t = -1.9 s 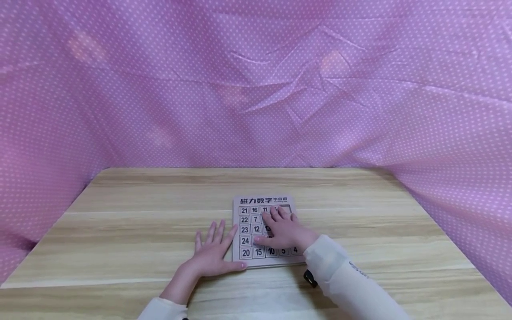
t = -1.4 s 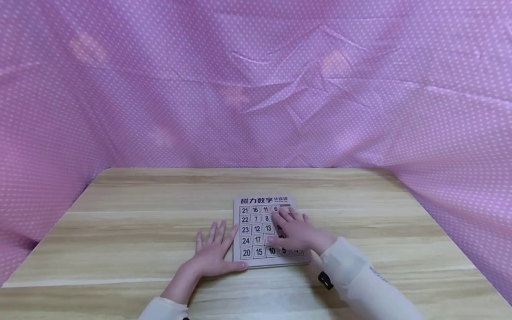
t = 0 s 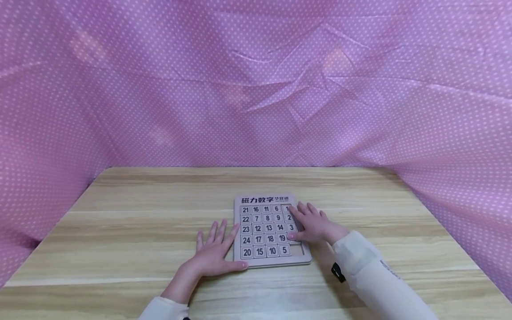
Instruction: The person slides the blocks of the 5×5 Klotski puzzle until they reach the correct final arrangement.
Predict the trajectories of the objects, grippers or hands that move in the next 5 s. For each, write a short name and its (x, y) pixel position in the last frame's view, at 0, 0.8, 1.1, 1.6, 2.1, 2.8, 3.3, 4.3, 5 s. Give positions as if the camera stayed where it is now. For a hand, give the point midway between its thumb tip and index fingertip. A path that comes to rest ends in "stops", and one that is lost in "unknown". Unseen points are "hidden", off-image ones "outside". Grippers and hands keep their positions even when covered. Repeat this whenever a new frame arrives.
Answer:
number 11 tile: (266, 209) (266, 209) (266, 209) (266, 209) (266, 209) (266, 209) (266, 209) (266, 209) (256, 210)
number 16 tile: (256, 210) (256, 210) (256, 210) (256, 210) (256, 210) (256, 210) (256, 210) (256, 210) (246, 210)
number 20 tile: (247, 252) (247, 252) (246, 251) (251, 250) (260, 252) stops
number 21 tile: (246, 210) (246, 210) (246, 210) (246, 210) (246, 210) (245, 214) (245, 218) stops
number 22 tile: (246, 220) (246, 220) (246, 220) (246, 220) (246, 220) (245, 224) (245, 227) stops
number 23 tile: (246, 229) (246, 229) (246, 229) (246, 229) (246, 229) (246, 234) (246, 238) stops
number 24 tile: (246, 240) (246, 240) (246, 240) (246, 240) (246, 240) (246, 246) (246, 251) stops
right hand: (285, 220) (243, 239) (238, 236) (247, 232) (258, 234) unknown

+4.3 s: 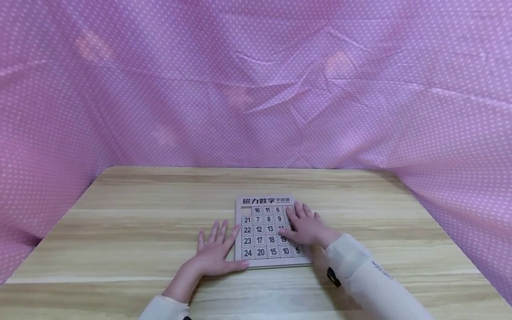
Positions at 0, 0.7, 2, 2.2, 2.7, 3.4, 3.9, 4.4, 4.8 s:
number 5 tile: (298, 250) (298, 250) (293, 239) (293, 237) (293, 237) (293, 237) hidden hidden hidden
number 6 tile: (278, 210) (266, 208) (258, 204) stops
number 11 tile: (267, 210) (255, 208) (248, 205) stops
number 16 tile: (257, 210) (246, 208) stops
number 24 tile: (248, 252) (248, 252) (248, 252) (248, 252) (248, 252) hidden hidden (259, 250) (259, 250)

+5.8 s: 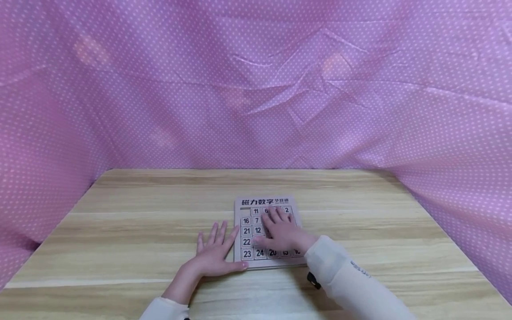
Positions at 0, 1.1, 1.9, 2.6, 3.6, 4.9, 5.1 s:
number 2 tile: (287, 211) (278, 211) stops
number 10 tile: (297, 252) hidden (292, 244) hidden (292, 237) stops
number 23 tile: (247, 254) (247, 254) (247, 254) (247, 254) hidden (261, 253) (261, 253)
number 24 tile: (260, 253) (260, 253) (260, 253) (260, 253) hidden (273, 252) (273, 252)
right hand: (255, 224) (272, 229) (284, 252) (266, 250) unknown

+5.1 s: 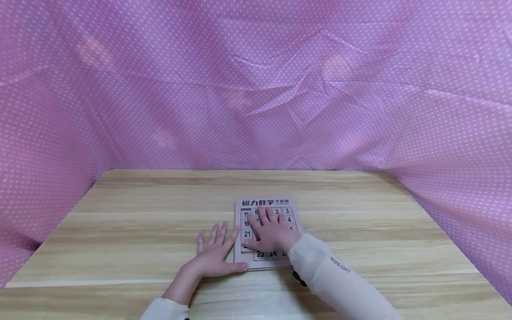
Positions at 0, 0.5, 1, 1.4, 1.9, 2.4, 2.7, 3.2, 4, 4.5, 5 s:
number 6 tile: (257, 212) (257, 212) (257, 212) (257, 212) (253, 211) (246, 212) stops
number 15 tile: (289, 249) (289, 249) (289, 249) (289, 249) (289, 249) (289, 249) hidden hidden (295, 240) stops

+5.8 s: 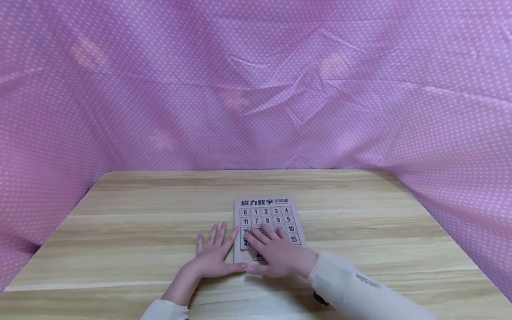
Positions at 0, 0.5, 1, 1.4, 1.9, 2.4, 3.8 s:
number 1 tile: (256, 212) (256, 212) (256, 212) (256, 212) (256, 212) (249, 211) (245, 212)
number 2 tile: (266, 212) (266, 212) (266, 212) (266, 212) (266, 212) (259, 210) (256, 212)
number 4 tile: (286, 211) (286, 211) (286, 211) (286, 211) (286, 210) hidden (276, 211)
number 21 tile: (246, 243) (247, 242) (247, 249) (248, 255) stops
right hand: (242, 251) (234, 232) unknown

